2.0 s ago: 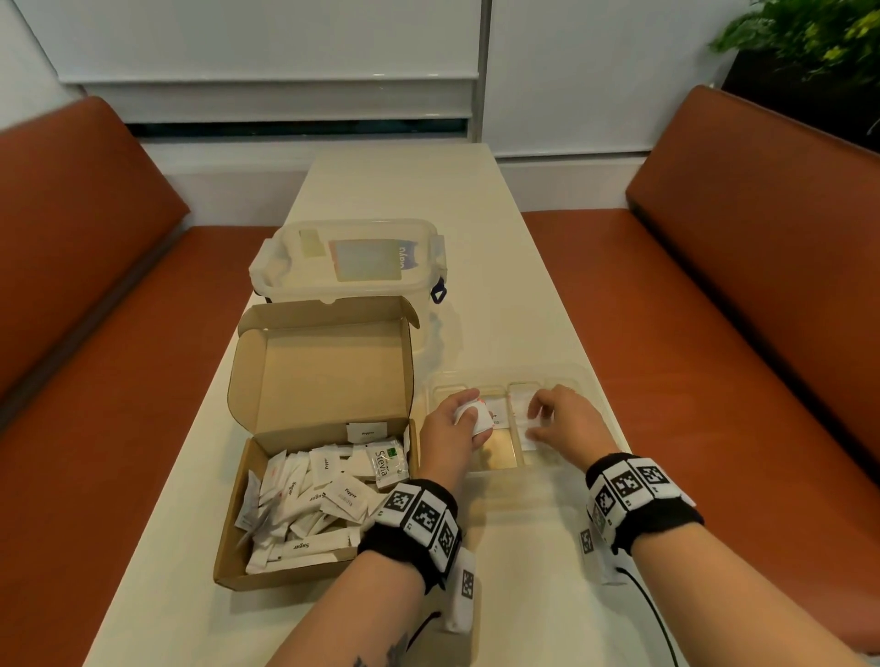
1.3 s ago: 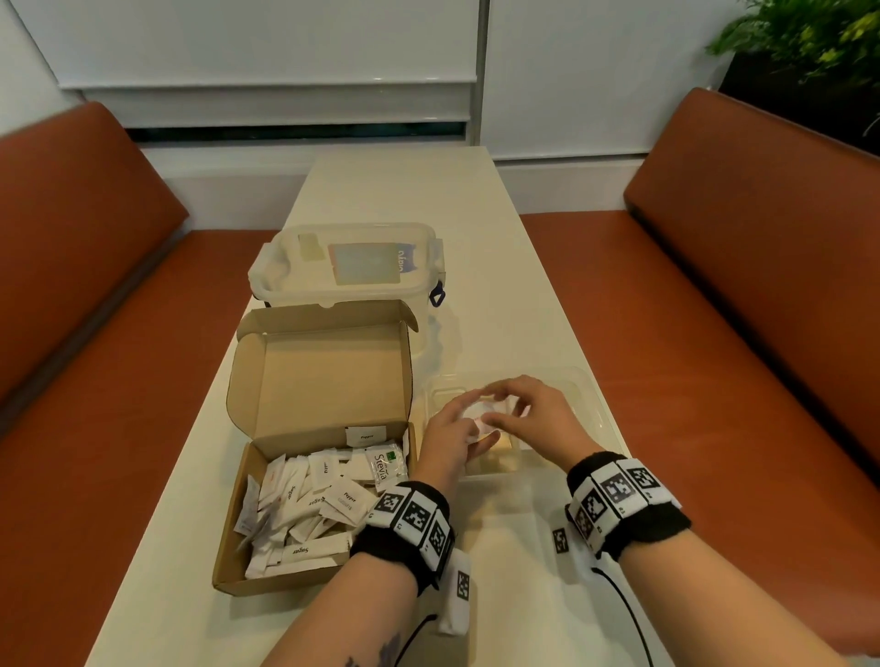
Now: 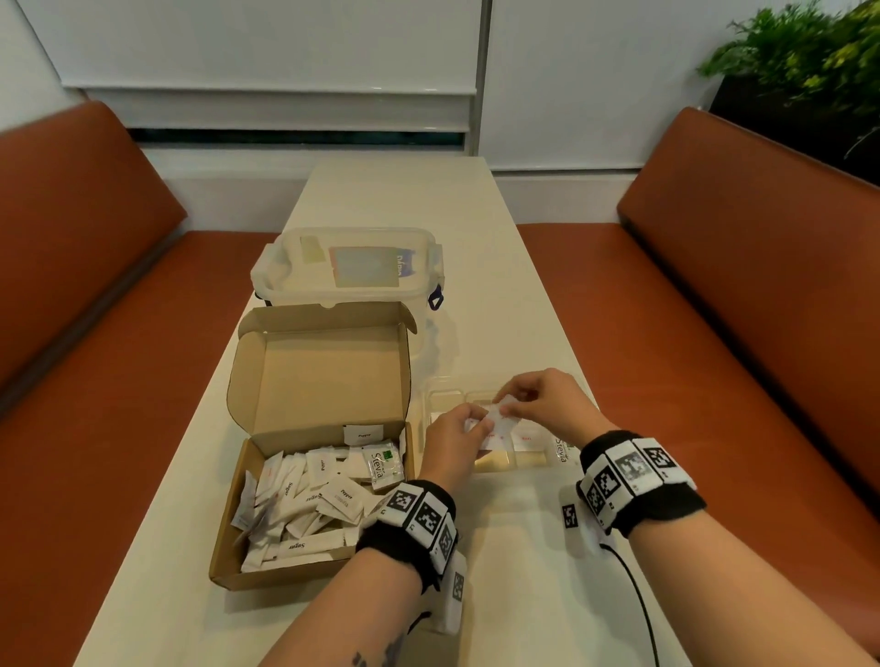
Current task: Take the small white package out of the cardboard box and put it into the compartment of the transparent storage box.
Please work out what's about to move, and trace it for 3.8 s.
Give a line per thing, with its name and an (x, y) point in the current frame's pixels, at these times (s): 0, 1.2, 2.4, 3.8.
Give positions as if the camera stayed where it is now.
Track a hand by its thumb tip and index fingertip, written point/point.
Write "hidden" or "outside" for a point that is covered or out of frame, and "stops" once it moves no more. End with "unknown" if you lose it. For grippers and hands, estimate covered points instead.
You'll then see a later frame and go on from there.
small white packet: (498, 418) (522, 431) (524, 442) hidden
small white packet: hidden hidden (485, 409) (522, 433)
left hand: (488, 416)/(491, 415) (470, 407)/(478, 403) (470, 412)/(481, 396) (461, 410)/(472, 395)
right hand: (500, 409)/(494, 404) (524, 433)/(528, 431) (495, 407)/(501, 402) (525, 427)/(523, 428)

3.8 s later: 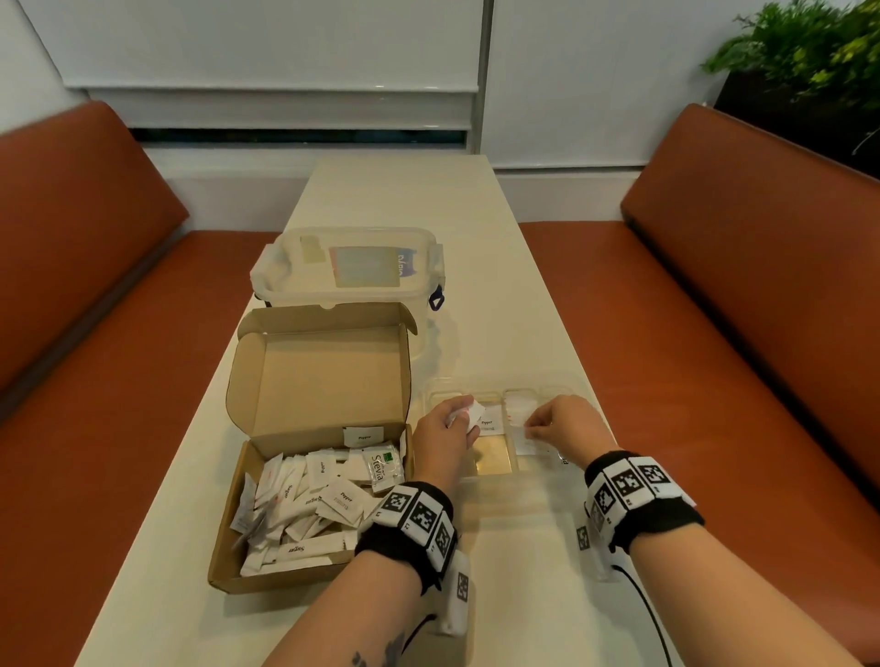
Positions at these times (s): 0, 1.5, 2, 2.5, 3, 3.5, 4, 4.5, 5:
small white packet: hidden (489, 409) (483, 416) (526, 433) (525, 436) (525, 437) (530, 445) (530, 445) hidden
stack of small white packets: (469, 415) (472, 421) (463, 419) (464, 416) (464, 418) (469, 417) (486, 401) (498, 421) (523, 438)
left hand: (462, 412)/(473, 397) (461, 414)/(481, 398) (469, 402)/(471, 408) (458, 410)/(472, 398) (460, 411)/(475, 401) (458, 411)/(475, 394) (481, 402)/(485, 380) (480, 409)/(484, 407) (426, 446)/(430, 388)
right hand: (527, 429)/(525, 430) (507, 394)/(494, 390) (481, 418)/(493, 414) (534, 424)/(534, 425) (531, 437)/(537, 431) (527, 438)/(534, 436) (494, 397)/(499, 394) (503, 411)/(503, 409) (523, 435)/(522, 435)

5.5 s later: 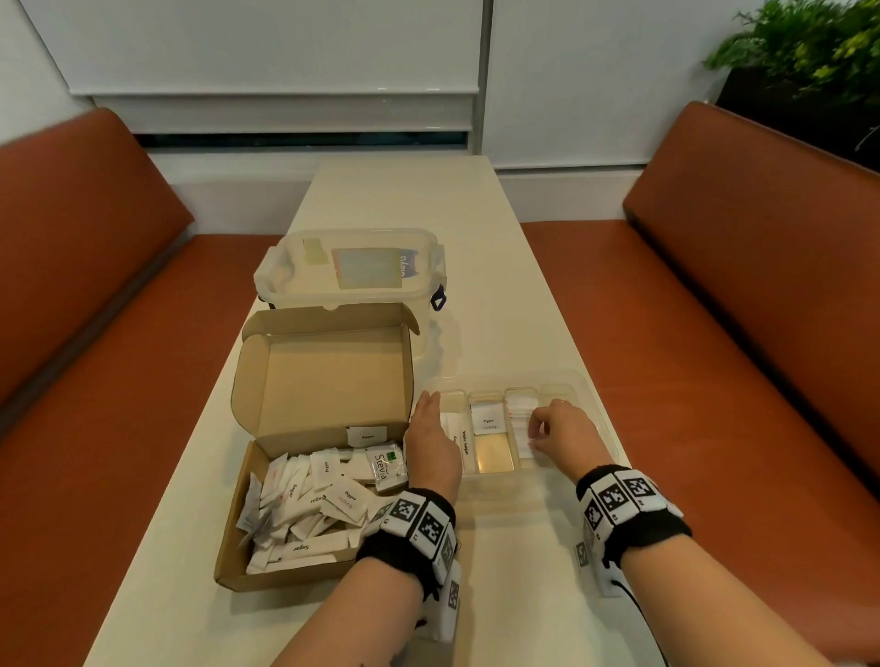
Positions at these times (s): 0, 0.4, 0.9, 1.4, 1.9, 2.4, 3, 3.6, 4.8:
bunch of white stick packets: hidden hidden hidden hidden (315, 461) (322, 467) (325, 412) (336, 420) (373, 415)
left hand: (427, 443)/(434, 389) (437, 429)/(444, 395) (321, 425)/(329, 402) (273, 464)/(285, 445) (284, 458)/(297, 441) (277, 435)/(283, 423) (308, 412)/(279, 400) (359, 414)/(320, 383) (374, 395)/(357, 384)
right hand: (534, 441)/(532, 438) (530, 436)/(529, 433) (361, 468)/(364, 459) (316, 538)/(322, 468) (323, 514)/(314, 480) (346, 471)/(336, 459) (333, 442)/(341, 434) (341, 463)/(340, 423) (392, 419)/(394, 433)

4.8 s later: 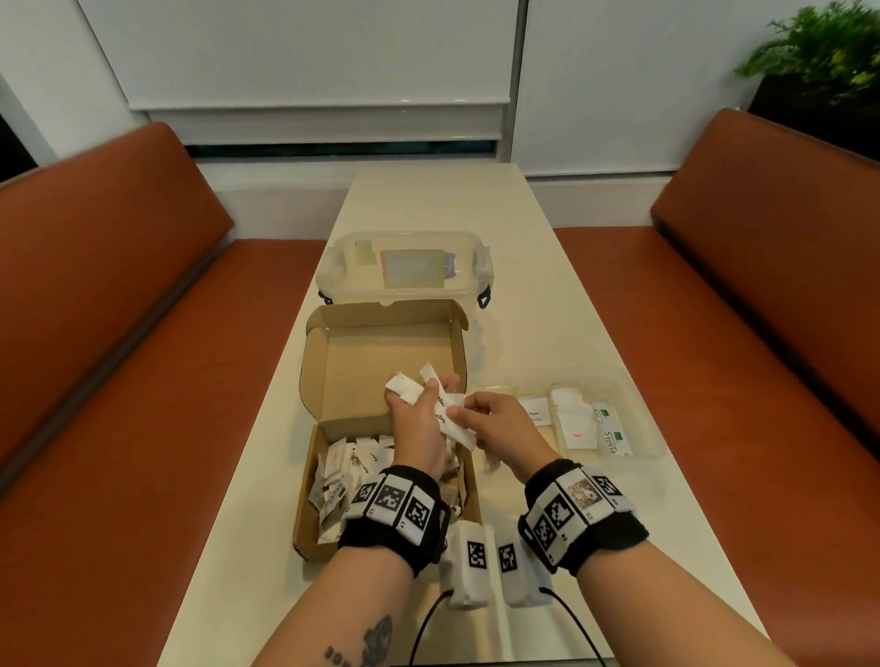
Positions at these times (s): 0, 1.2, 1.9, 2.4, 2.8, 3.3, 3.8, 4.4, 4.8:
bunch of white stick packets: (430, 402) (478, 395) (467, 388) (439, 393) (451, 391) (460, 394) (436, 373) (453, 353) (474, 341)
white stick packet: hidden (538, 376) (528, 391) (501, 425) (517, 428) stops
white stick packet: hidden hidden hidden hidden hidden hidden (481, 358) (488, 353) (504, 375)
left hand: (431, 383)/(413, 373) (497, 386)/(504, 386) (479, 388)/(483, 378) (451, 387)/(453, 377) (464, 384)/(469, 377) (468, 382)/(483, 384) (448, 359)/(467, 358) (482, 350)/(485, 355) (498, 346)/(499, 347)
right hand: (449, 405)/(451, 419) (549, 362)/(545, 365) (521, 403)/(527, 409) (503, 425)/(502, 431) (495, 451)/(488, 417) (493, 414)/(490, 415) (495, 377)/(498, 375) (510, 361)/(506, 366) (503, 348)/(499, 348)

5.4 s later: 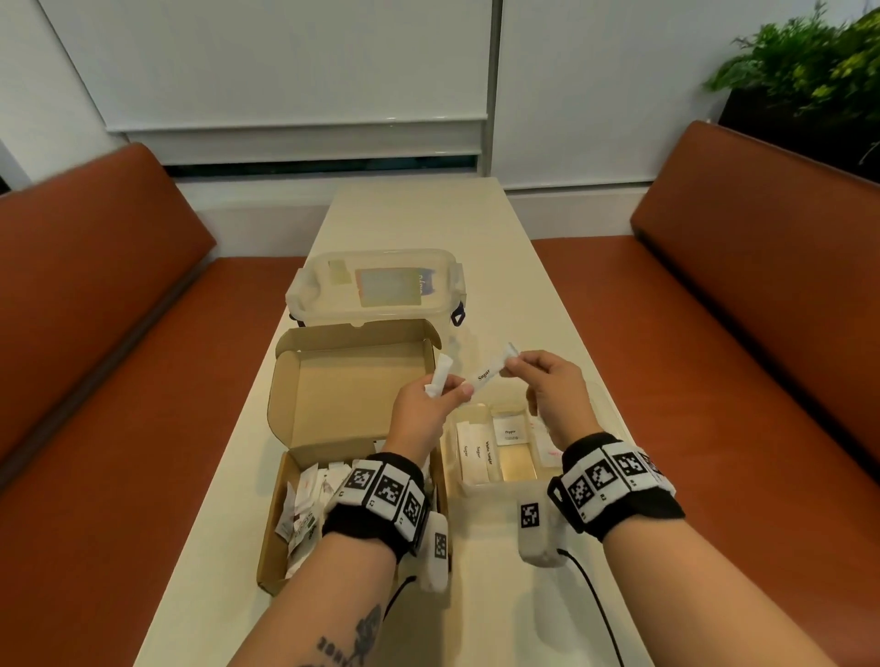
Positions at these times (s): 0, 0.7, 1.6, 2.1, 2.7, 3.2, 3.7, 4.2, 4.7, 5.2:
bunch of white stick packets: (440, 375) (415, 375) (405, 383) (407, 380) (403, 379) (415, 388) (436, 393) (428, 395) (395, 405) (393, 398)
white stick packet: (488, 373) (493, 434) (480, 447) (481, 450) (483, 453) (483, 453) (483, 453) (483, 453) hidden hidden
white stick packet: hidden hidden hidden (428, 404) (438, 377) (464, 394) (496, 372) (481, 407) (477, 443) (482, 448)
left hand: (469, 385)/(467, 386) (435, 371)/(442, 385) (422, 375)/(439, 392) (409, 365)/(437, 367) (418, 370)/(439, 372) (438, 376)/(447, 381) (470, 386)/(471, 386) (453, 390)/(452, 375) (426, 397)/(426, 395) (419, 385)/(426, 392)
right hand: (510, 359)/(507, 361) (488, 419)/(495, 430) (491, 450)/(486, 428) (427, 411)/(433, 417) (462, 392)/(459, 391) (482, 383)/(487, 387) (488, 367)/(497, 375) (487, 406)/(491, 414) (490, 442)/(489, 440) (505, 433)/(493, 423)

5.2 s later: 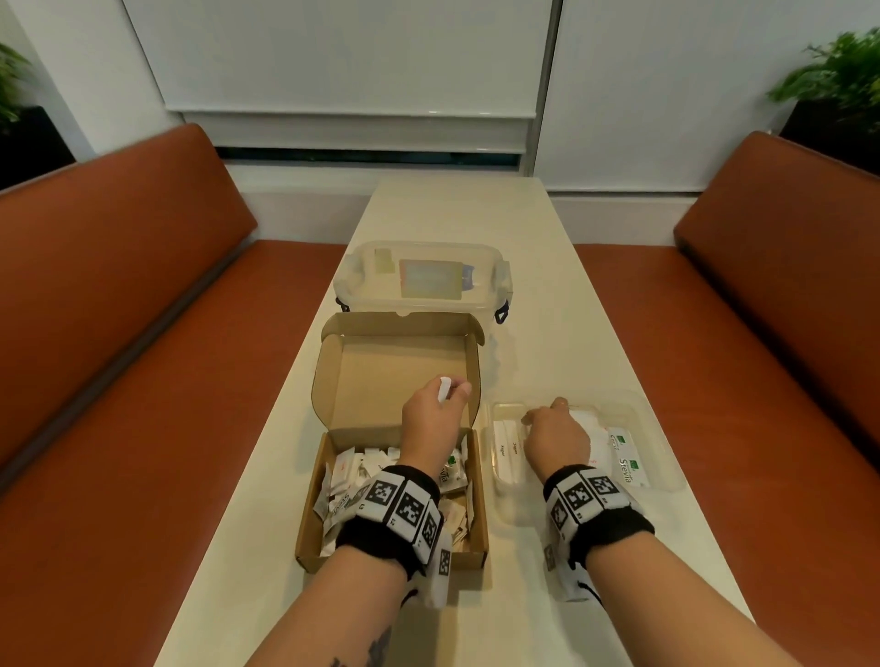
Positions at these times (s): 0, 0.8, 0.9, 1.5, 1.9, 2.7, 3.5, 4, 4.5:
bunch of white stick packets: (444, 389) (515, 371) (524, 368) (526, 379) (520, 435) (509, 445) (534, 443) hidden hidden
small white pepper packet: hidden hidden hidden hidden hidden hidden hidden (567, 411) (524, 410)
left hand: (464, 379)/(471, 387) (498, 356)/(512, 361) (500, 371)/(507, 378) (511, 369)/(509, 369) (480, 411)/(492, 403) (494, 431)/(494, 420) (631, 426)/(633, 422) (570, 418)/(570, 410) (520, 409)/(523, 413)
right hand: (543, 435)/(530, 424) (518, 395)/(512, 398) (543, 372)/(541, 368) (511, 376)/(522, 373) (518, 429)/(520, 437) (498, 429)/(506, 421) (673, 370)/(623, 362) (593, 401)/(581, 413) (576, 412)/(581, 408)

